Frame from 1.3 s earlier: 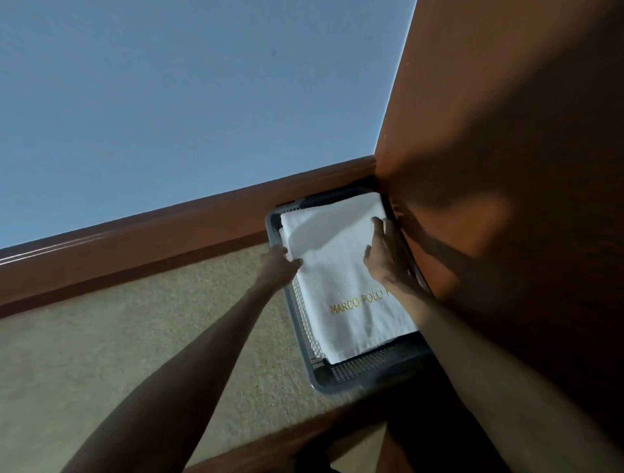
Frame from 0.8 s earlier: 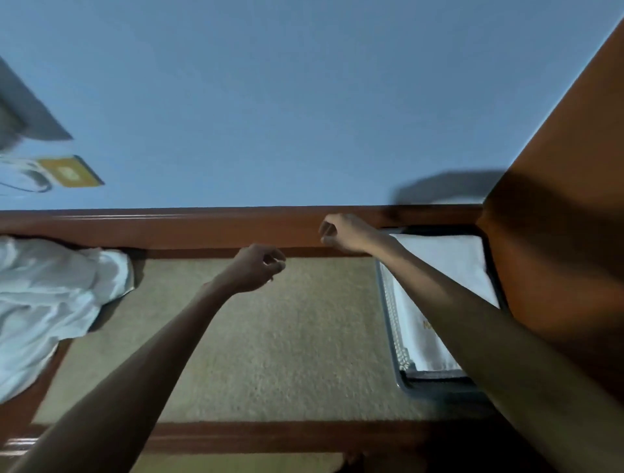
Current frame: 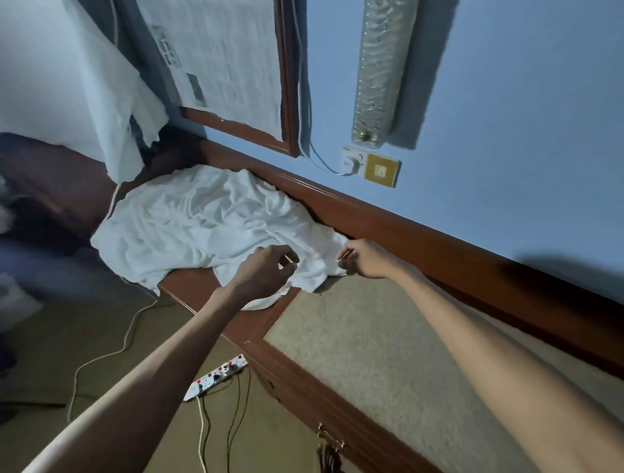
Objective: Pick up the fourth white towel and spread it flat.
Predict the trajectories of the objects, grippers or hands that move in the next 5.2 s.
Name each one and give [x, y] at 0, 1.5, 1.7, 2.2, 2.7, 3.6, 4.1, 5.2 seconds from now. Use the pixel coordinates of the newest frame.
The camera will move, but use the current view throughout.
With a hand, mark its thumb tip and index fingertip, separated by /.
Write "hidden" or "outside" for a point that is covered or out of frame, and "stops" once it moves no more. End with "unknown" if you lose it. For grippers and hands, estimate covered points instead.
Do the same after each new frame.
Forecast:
white towel with gold lettering: [244, 224] [248, 247] [248, 235] [271, 219] [334, 214] [433, 339] [419, 323] [477, 336]
left hand: [293, 265]/[297, 263] [201, 199]/[193, 202] [197, 190]/[191, 194] [229, 132]/[224, 143] [332, 140]/[323, 152] [407, 265]/[397, 278] [416, 282]/[414, 279] [505, 259]/[504, 265]
right hand: [343, 264]/[341, 264] [244, 217]/[250, 218] [247, 192]/[253, 201] [272, 135]/[272, 146] [377, 121]/[372, 137] [537, 304]/[535, 321] [475, 334]/[477, 334] [507, 289]/[527, 296]

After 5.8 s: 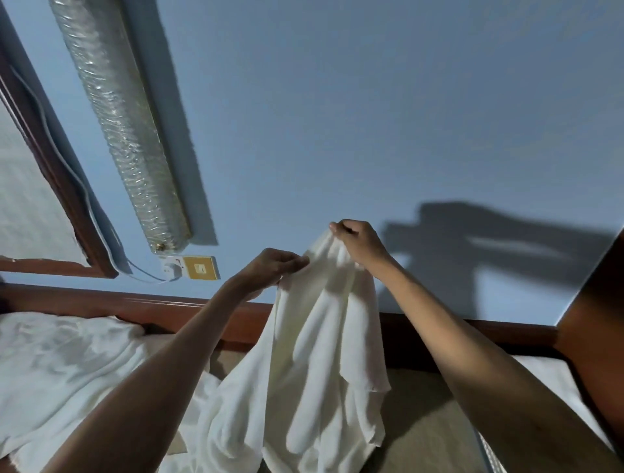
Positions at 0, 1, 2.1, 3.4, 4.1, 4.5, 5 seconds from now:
white towel with gold lettering: [307, 371] [313, 357] [316, 355] [314, 349] [324, 347] [328, 344] [313, 350]
left hand: [308, 258]/[305, 272] [301, 244]/[289, 260] [302, 252]/[304, 259] [308, 233]/[315, 240] [303, 246]/[300, 260] [284, 250]/[291, 255] [297, 232]/[304, 232]
right hand: [334, 226]/[350, 241] [323, 222]/[325, 232] [324, 225]/[335, 233] [326, 240]/[325, 248] [346, 208]/[349, 217] [369, 204]/[371, 212] [321, 227]/[330, 236]

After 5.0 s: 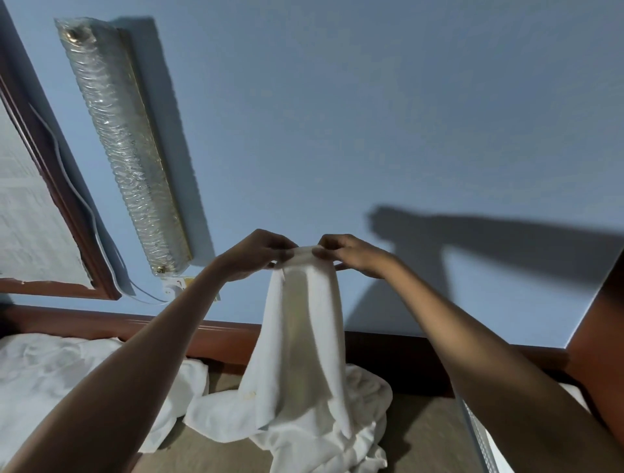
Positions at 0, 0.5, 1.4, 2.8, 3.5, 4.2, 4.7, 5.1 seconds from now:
white towel with gold lettering: [304, 375] [323, 368] [317, 323] [337, 337] [336, 363] [312, 351] [295, 356] [263, 362]
left hand: [290, 255]/[297, 255] [282, 273]/[291, 274] [240, 190]/[234, 203] [255, 205]/[250, 217] [307, 238]/[294, 249] [231, 270]/[226, 271] [249, 249]/[248, 256] [243, 275]/[246, 266]
right hand: [313, 251]/[322, 259] [341, 221]/[356, 228] [388, 193]/[394, 205] [334, 227]/[330, 230] [330, 237]/[327, 246] [317, 238]/[315, 236] [279, 243]/[284, 243] [251, 247]/[258, 248]

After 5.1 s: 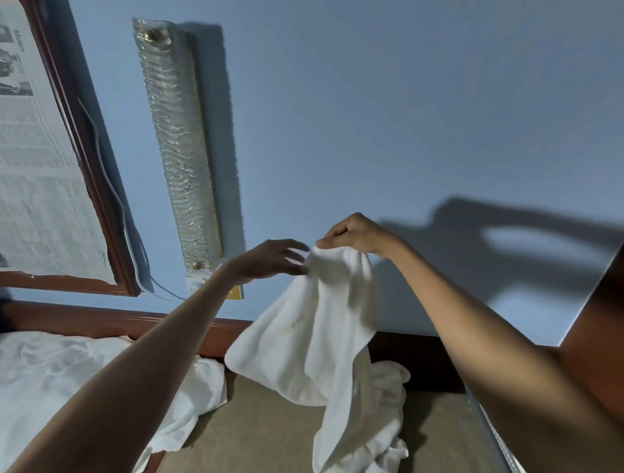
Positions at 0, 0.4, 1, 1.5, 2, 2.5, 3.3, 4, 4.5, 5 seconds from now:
white towel with gold lettering: [331, 351] [310, 351] [290, 355] [279, 357] [282, 364] [278, 361] [277, 354] [288, 355] [282, 361] [286, 363]
left hand: [305, 272]/[304, 263] [277, 250]/[271, 257] [281, 248]/[273, 257] [271, 221]/[270, 233] [243, 218]/[243, 228] [245, 191]/[247, 202] [260, 219]/[252, 226] [265, 214]/[260, 227] [284, 252]/[282, 255] [268, 207]/[263, 215]
right hand: [318, 245]/[321, 246] [305, 239]/[310, 242] [290, 231]/[307, 239] [280, 242]/[282, 242] [285, 247]/[291, 258] [269, 262]/[278, 268] [294, 226]/[295, 235] [318, 280]/[322, 285] [294, 224]/[308, 240] [300, 274]/[304, 285]

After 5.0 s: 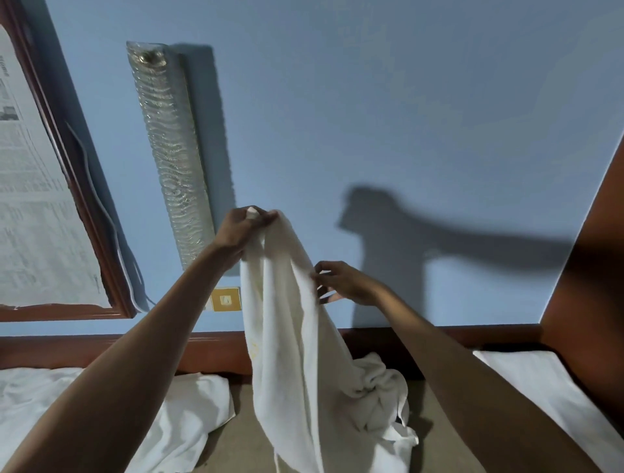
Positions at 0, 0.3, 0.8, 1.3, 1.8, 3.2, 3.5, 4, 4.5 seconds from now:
white towel with gold lettering: [307, 361] [307, 354] [306, 348] [298, 353] [294, 361] [311, 356] [304, 354] [304, 375] [308, 363]
left hand: [275, 214]/[271, 223] [291, 256]/[293, 236] [287, 198]/[280, 212] [295, 270]/[297, 259] [282, 217]/[273, 236] [311, 262]/[305, 266] [305, 228]/[291, 239] [323, 282]/[324, 279] [317, 247]/[311, 259]
right hand: [309, 276]/[315, 285] [308, 233]/[308, 243] [305, 280]/[303, 274] [297, 230]/[324, 241] [329, 287]/[333, 297] [321, 249]/[334, 260] [346, 291]/[348, 295] [323, 265]/[325, 274] [363, 302]/[367, 306]

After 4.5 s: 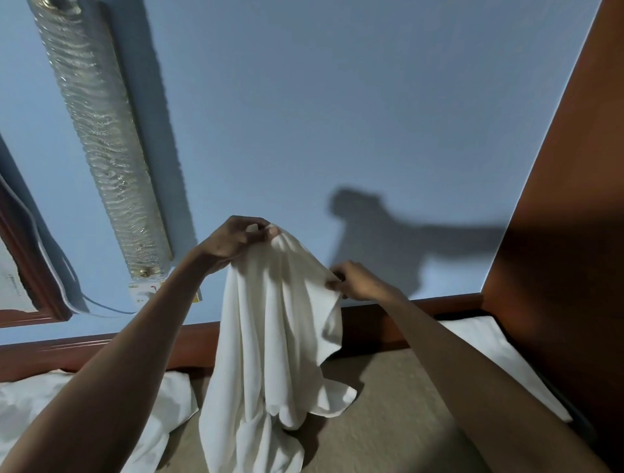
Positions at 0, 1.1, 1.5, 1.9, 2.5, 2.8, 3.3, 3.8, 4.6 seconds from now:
white towel with gold lettering: [273, 351] [268, 405] [257, 391] [261, 316] [259, 301] [242, 321] [227, 333] [245, 322] [355, 452]
left hand: [278, 232]/[272, 244] [274, 301]/[270, 295] [255, 264]/[256, 267] [227, 170]/[232, 172] [98, 165]/[114, 162] [19, 206]/[34, 194] outside outside outside/[0, 315]
right hand: [327, 285]/[331, 289] [282, 289]/[279, 284] [270, 277]/[282, 291] [262, 189]/[286, 198] [311, 196]/[326, 196] [336, 225]/[368, 210] [368, 238]/[379, 218] [406, 155]/[414, 150] [561, 229]/[560, 230]

